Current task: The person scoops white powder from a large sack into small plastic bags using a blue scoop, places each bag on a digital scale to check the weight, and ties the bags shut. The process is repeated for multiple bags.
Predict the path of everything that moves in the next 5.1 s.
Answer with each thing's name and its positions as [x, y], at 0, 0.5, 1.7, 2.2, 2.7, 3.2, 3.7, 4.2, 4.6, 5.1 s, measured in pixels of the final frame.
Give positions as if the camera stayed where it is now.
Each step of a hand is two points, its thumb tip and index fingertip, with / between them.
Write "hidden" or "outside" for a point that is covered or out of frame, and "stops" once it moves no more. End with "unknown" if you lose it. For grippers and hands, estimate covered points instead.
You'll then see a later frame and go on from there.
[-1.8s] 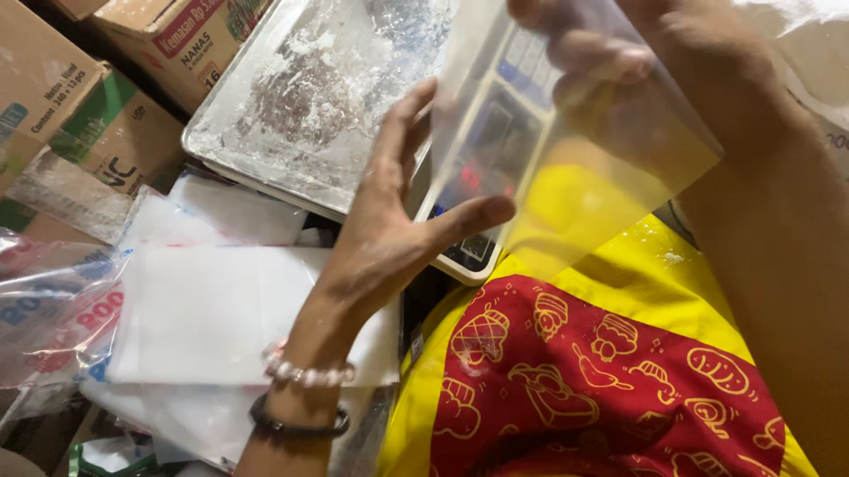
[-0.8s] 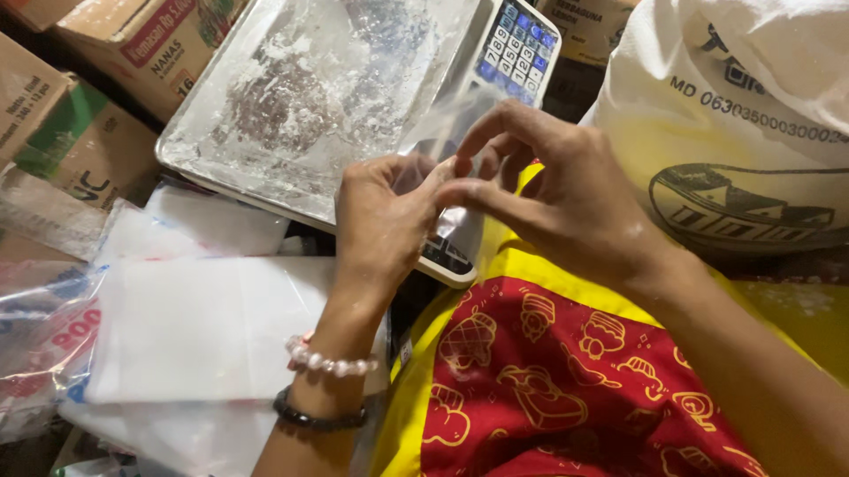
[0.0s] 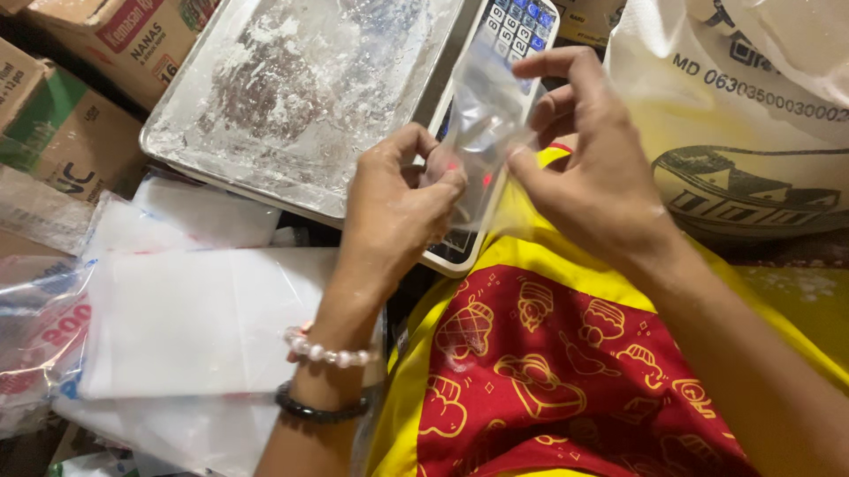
small clear plastic bag: [484, 133] [462, 108] [511, 174] [546, 150] [532, 114] [561, 113] [578, 131] [591, 135] [593, 146] [615, 135]
left hand: [463, 170]/[445, 181] [413, 111]/[399, 127] [428, 114]/[439, 155] [461, 100]/[512, 104] [472, 79]/[526, 72] [563, 143]/[504, 39] [566, 203]/[610, 136] [588, 270]/[615, 148] [558, 166]/[580, 114] [578, 182]/[619, 143]
right hand: [507, 154]/[519, 76] [527, 151]/[516, 108] [586, 108]/[525, 153] [576, 111]/[547, 122] [561, 146]/[560, 125] [585, 156]/[567, 96] [614, 160]/[617, 119] [604, 167]/[616, 119] [612, 178]/[590, 114] [645, 152]/[660, 106]

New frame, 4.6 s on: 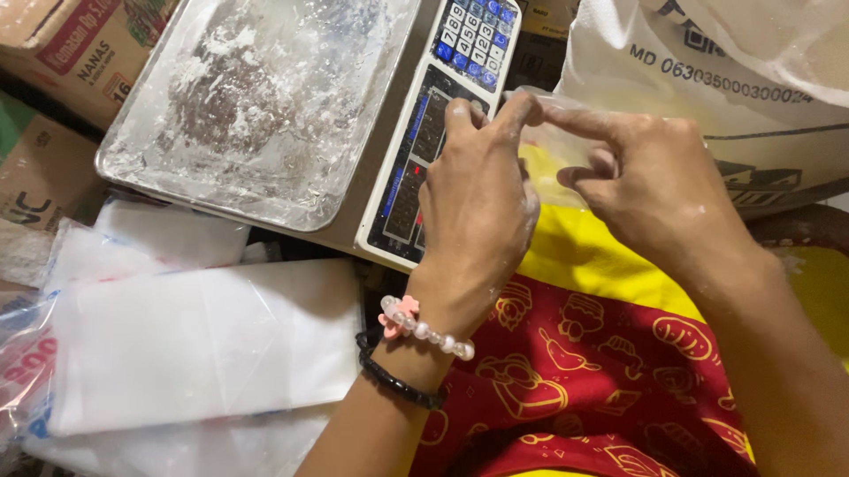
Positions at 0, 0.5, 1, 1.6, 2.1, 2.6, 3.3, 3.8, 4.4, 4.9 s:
small clear plastic bag: [550, 146] [572, 134] [596, 148] [642, 145] [702, 129] outside outside hidden hidden hidden
left hand: [516, 168]/[534, 114] [538, 183]/[576, 142] [576, 186]/[607, 163] [590, 159]/[613, 98] [663, 113]/[683, 76] [842, 50]/outside outside unknown
right hand: [572, 178]/[546, 113] [604, 149]/[617, 102] [606, 172]/[627, 122] [630, 200]/[647, 139] [703, 147]/[707, 123] outside outside outside outside outside

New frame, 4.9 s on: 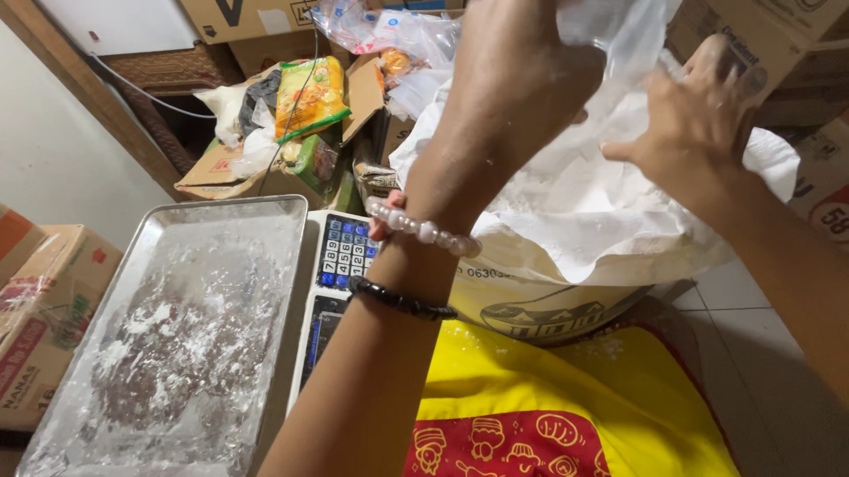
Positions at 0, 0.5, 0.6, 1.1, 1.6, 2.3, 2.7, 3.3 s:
small clear plastic bag: [617, 60] [574, 146] [573, 146] [568, 156] [552, 155] [566, 153] [573, 156] [567, 167]
clear plastic scoop: hidden hidden [621, 163] [629, 174] [705, 78] [663, 65] [631, 69] [613, 54]
left hand: [579, 56]/[573, 8] [537, 140]/[539, 92] [532, 140]/[536, 92] [533, 144]/[535, 103] [520, 132]/[517, 144] [547, 129]/[542, 130] [551, 156]/[522, 143] [576, 120]/[552, 120]
right hand: [603, 154]/[654, 86] [551, 204]/[586, 178] [561, 189]/[585, 166] [640, 145]/[626, 134] [744, 25]/[732, 23] [691, 7]/outside [658, 30]/[651, 9] [661, 36]/outside

